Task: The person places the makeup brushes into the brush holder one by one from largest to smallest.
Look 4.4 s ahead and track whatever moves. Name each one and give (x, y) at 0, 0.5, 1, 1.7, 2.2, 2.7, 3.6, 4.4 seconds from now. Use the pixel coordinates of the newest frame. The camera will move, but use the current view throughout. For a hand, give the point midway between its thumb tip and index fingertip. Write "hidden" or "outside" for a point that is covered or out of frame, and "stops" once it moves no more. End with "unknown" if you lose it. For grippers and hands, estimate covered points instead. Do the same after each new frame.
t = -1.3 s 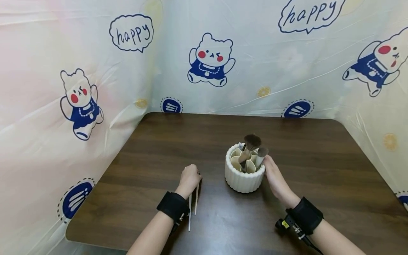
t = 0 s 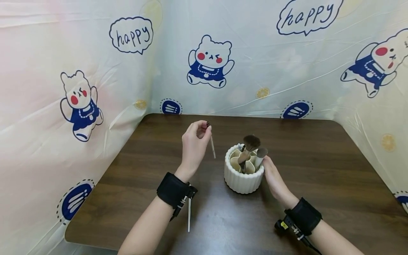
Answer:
thin beige makeup brush with dark tip: (212, 140) (230, 149) (233, 153) (234, 155) (232, 155) stops
left hand: (204, 127) (224, 140) (227, 153) (230, 155) (224, 156) (201, 168) (184, 192) (183, 189)

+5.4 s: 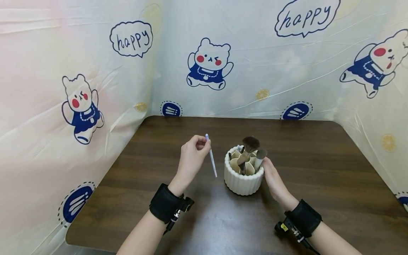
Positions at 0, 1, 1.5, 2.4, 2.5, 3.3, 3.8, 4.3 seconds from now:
thin lavender-white makeup brush: (212, 156) (234, 161) (235, 166) (234, 169) stops
left hand: (204, 142) (228, 155) (230, 163) (232, 168) stops

